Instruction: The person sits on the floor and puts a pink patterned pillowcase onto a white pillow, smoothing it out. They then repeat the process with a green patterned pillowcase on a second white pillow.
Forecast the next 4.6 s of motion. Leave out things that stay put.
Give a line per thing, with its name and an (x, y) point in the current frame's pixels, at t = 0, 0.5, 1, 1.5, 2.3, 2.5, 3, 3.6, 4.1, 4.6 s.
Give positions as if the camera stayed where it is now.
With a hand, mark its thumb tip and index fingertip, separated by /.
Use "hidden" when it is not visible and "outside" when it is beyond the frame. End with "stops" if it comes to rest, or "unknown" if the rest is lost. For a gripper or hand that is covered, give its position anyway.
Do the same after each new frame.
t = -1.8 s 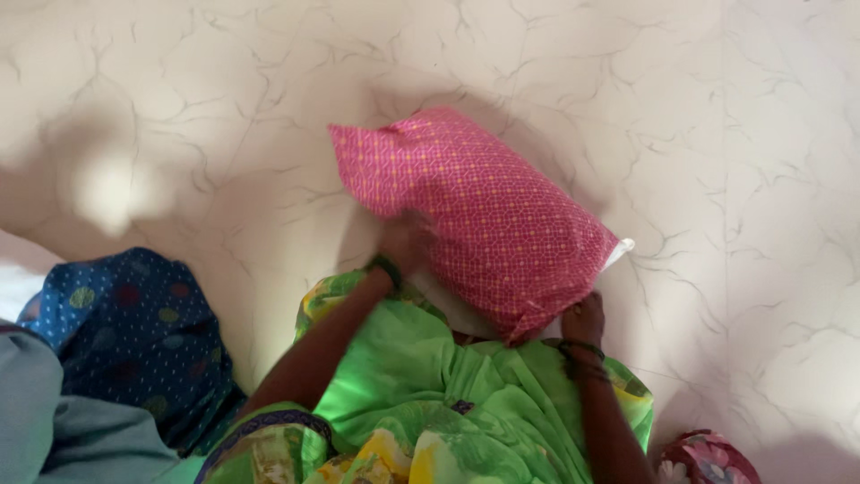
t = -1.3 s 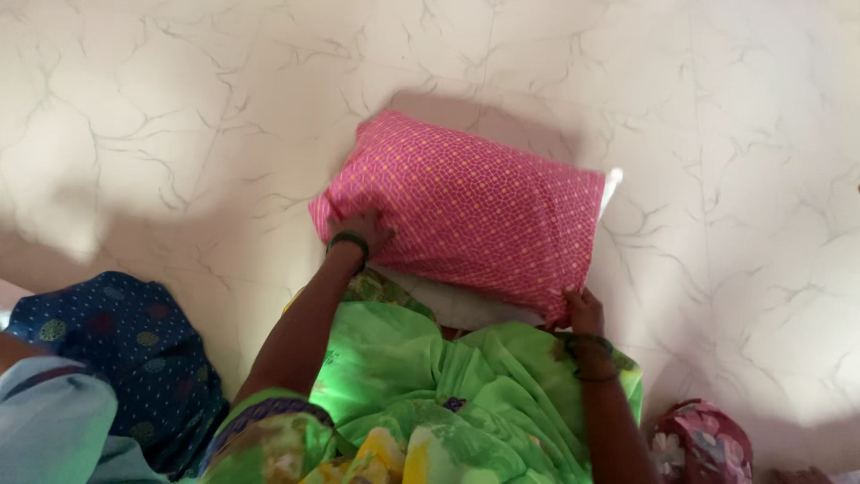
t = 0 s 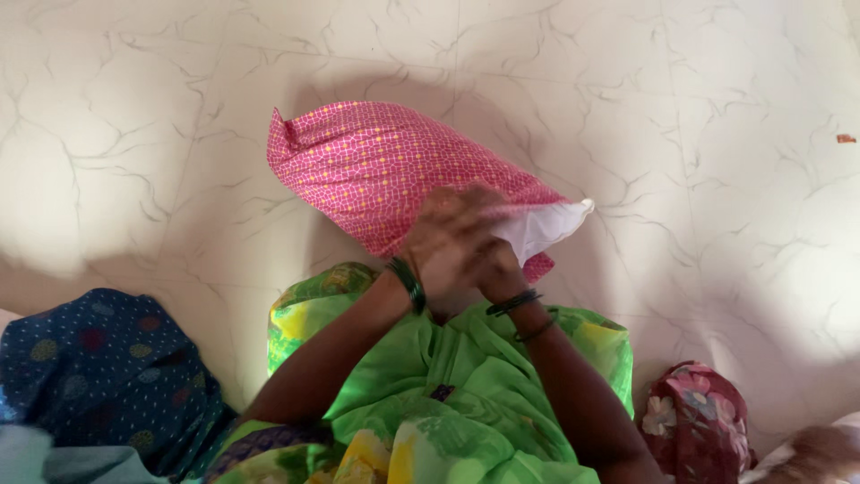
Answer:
pink patterned pillowcase: (396, 181) (395, 154) (371, 194) (367, 210) (428, 201) (431, 198) (427, 222) (409, 206) (416, 215) (450, 206)
white pillow: (537, 227) (490, 237) (393, 267) (354, 292) (507, 283) (514, 274) (522, 269) (532, 264) (536, 262) hidden
left hand: (493, 257)/(499, 215) (447, 200)/(404, 200) (483, 268)/(500, 253) (460, 299)/(462, 281) (481, 333)/(475, 332) (484, 283)/(486, 269) (508, 343)/(528, 330) (487, 312)/(493, 277) (320, 201)/(308, 180) (324, 205)/(315, 211)
right hand: (467, 253)/(461, 234) (470, 310)/(470, 284) (453, 305)/(448, 295) (483, 311)/(482, 303) (550, 254)/(561, 232) (536, 270)/(550, 245) (518, 255)/(532, 234) (473, 334)/(474, 304) (502, 302)/(510, 309) (551, 242)/(564, 247)

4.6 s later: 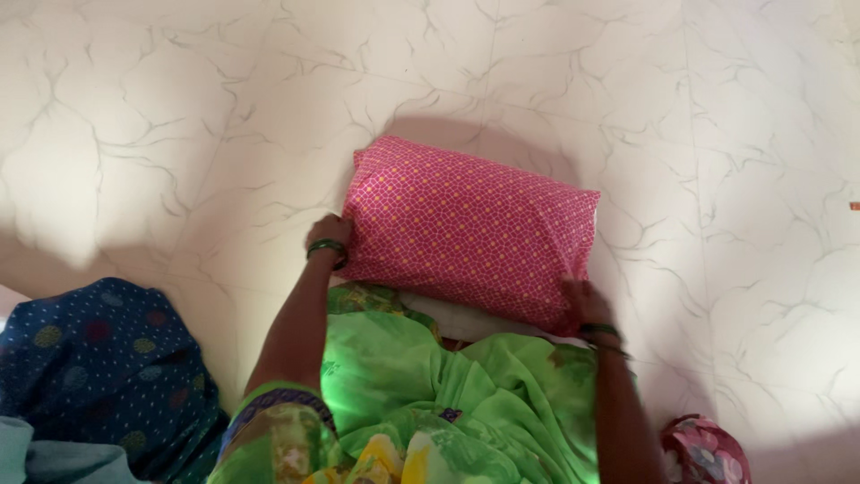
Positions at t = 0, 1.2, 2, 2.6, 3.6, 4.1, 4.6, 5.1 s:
pink patterned pillowcase: (470, 233) (533, 257) (518, 269) (515, 269) (526, 251) (481, 209) (483, 212) (515, 244)
left hand: (346, 218)/(335, 223) (407, 236)/(408, 262) (417, 232)/(403, 207) (469, 349)/(466, 333) (446, 191)/(452, 186) (402, 262)/(415, 239) (373, 229)/(373, 217) (365, 165)/(363, 161)
right hand: (568, 281)/(579, 286) (417, 304)/(422, 285) (428, 327)/(431, 308) (559, 324)/(560, 317) (607, 224)/(603, 216) (528, 307)/(521, 293) (560, 300)/(570, 295) (682, 229)/(685, 241)

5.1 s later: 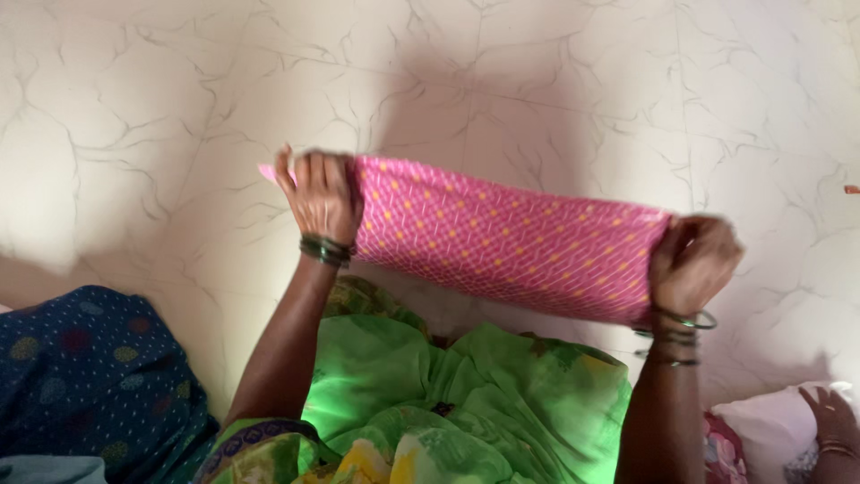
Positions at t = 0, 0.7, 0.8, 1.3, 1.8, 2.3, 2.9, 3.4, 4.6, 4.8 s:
pink patterned pillowcase: (500, 242) (490, 220) (494, 217) (491, 220) (490, 221) (479, 217) (479, 217) (483, 218) (486, 271) (482, 285)
white pillow: hidden hidden hidden hidden hidden (566, 322) hidden hidden (652, 351) (657, 374)
left hand: (343, 166)/(341, 161) (361, 233)/(344, 218) (342, 227)/(333, 225) (359, 220)/(354, 220) (376, 234)/(387, 252) (449, 263)/(474, 271) (408, 229)/(417, 250) (390, 229)/(384, 228) (417, 224)/(416, 216) (427, 262)/(425, 257)
right hand: (671, 220)/(674, 232) (594, 257)/(614, 254) (618, 270)/(616, 281) (605, 277)/(613, 304) (591, 277)/(583, 280) (509, 346)/(502, 330) (566, 303)/(569, 317) (561, 320)/(567, 320) (576, 257)/(589, 252) (516, 296)/(540, 295)

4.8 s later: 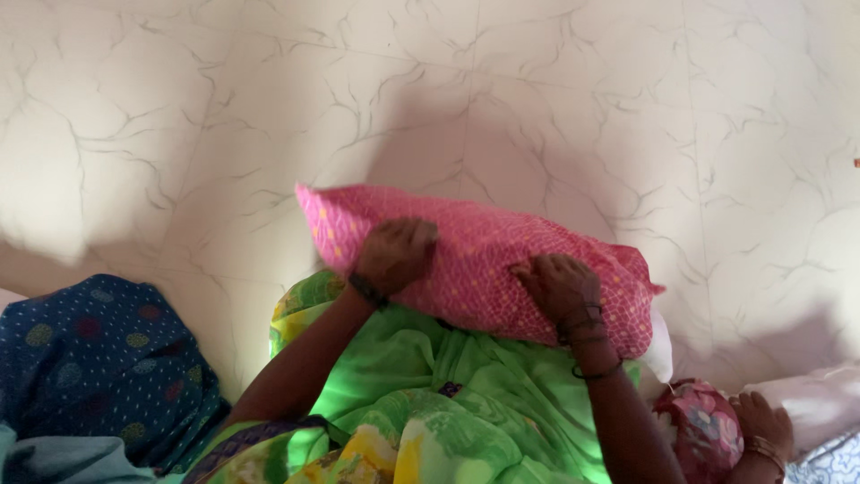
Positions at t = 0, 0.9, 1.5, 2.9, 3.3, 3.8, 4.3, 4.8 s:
pink patterned pillowcase: (484, 262) (479, 221) (453, 168) (398, 147) (391, 150) (388, 149) (392, 150) (446, 187)
white pillow: (658, 346) (673, 217) (591, 149) (473, 247) (421, 253) (443, 249) (445, 241) (397, 240)
left hand: (428, 241)/(426, 236) (423, 190)/(428, 163) (390, 227)/(386, 193) (453, 262)/(455, 248) (477, 257)/(493, 228) (439, 256)/(442, 246) (451, 261)/(462, 238) (500, 238)/(500, 220)
right hand: (517, 274)/(541, 271) (566, 211)/(585, 189) (539, 251)/(561, 228) (454, 295)/(448, 270) (459, 292)/(456, 279) (478, 247)/(508, 230) (487, 238)/(483, 227) (471, 307)/(471, 312)

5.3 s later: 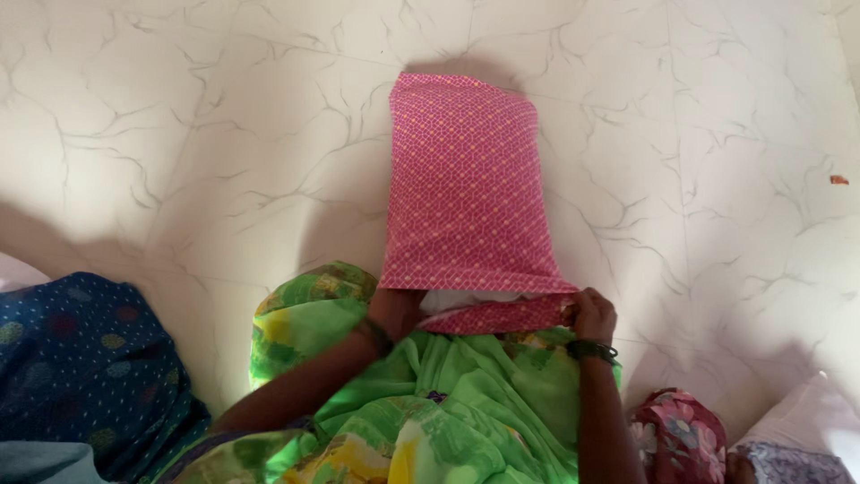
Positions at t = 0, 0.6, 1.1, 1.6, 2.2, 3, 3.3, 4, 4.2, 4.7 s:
pink patterned pillowcase: (466, 195) (464, 194) (452, 208) (475, 212) (459, 199) (437, 195) (444, 207) (483, 152) (469, 197) (450, 214)
white pillow: (468, 298) (458, 302) (507, 301) (548, 300) (541, 288) (551, 269) hidden hidden hidden hidden
left hand: (430, 303)/(421, 275) (441, 291)/(447, 270) (447, 352)/(441, 346) (416, 279)/(421, 267) (438, 187)/(433, 162) (401, 198)/(386, 164) (395, 190)/(364, 164) (325, 169)/(330, 173) (309, 154)/(323, 159) (421, 215)/(409, 184)
right hand: (577, 292)/(570, 302) (482, 282)/(479, 269) (450, 345)/(465, 344) (552, 256)/(556, 259) (426, 261)/(436, 212) (413, 196)/(441, 167) (512, 226)/(555, 218) (605, 221)/(607, 214) (610, 248)/(606, 240) (516, 194)/(532, 178)

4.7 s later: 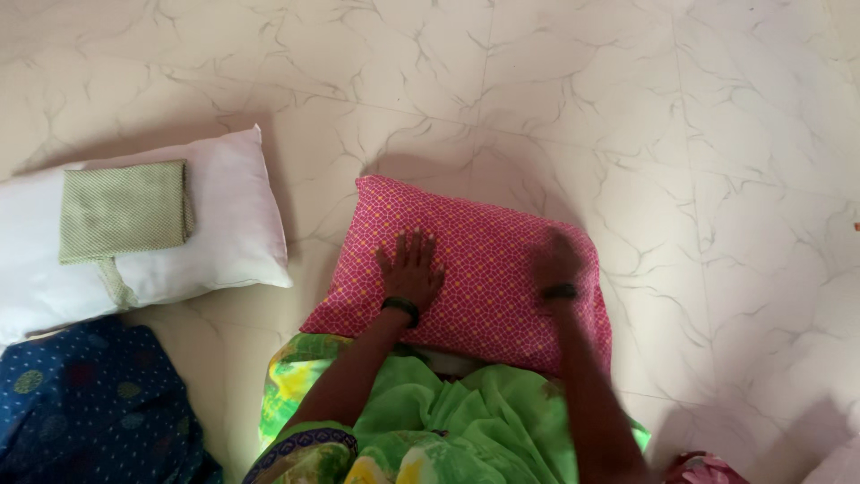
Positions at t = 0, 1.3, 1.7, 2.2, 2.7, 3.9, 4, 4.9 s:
pink patterned pillowcase: (470, 276) (621, 301) (677, 326) (698, 338) (724, 366) outside stops
white pillow: (132, 231) (132, 238) (215, 223) (423, 266) (456, 270) (503, 289) stops
folded green patterned pillowcase: (124, 210) (132, 210) (223, 193) (455, 252) (482, 261) (538, 289) (525, 288) (521, 294)
left hand: (439, 267)/(428, 235) (273, 258)/(255, 275) (349, 261)/(347, 265) (538, 347)/(538, 349) (362, 245)/(325, 234) (447, 316)/(429, 280) (460, 326)/(446, 289) (452, 331)/(446, 308)
right hand: (534, 246)/(551, 231) (639, 302)/(671, 283) (699, 328)/(745, 329) (702, 336)/(743, 335) (582, 294)/(617, 273) (591, 329)/(589, 294) (580, 323)/(574, 297) (583, 321)/(583, 325)

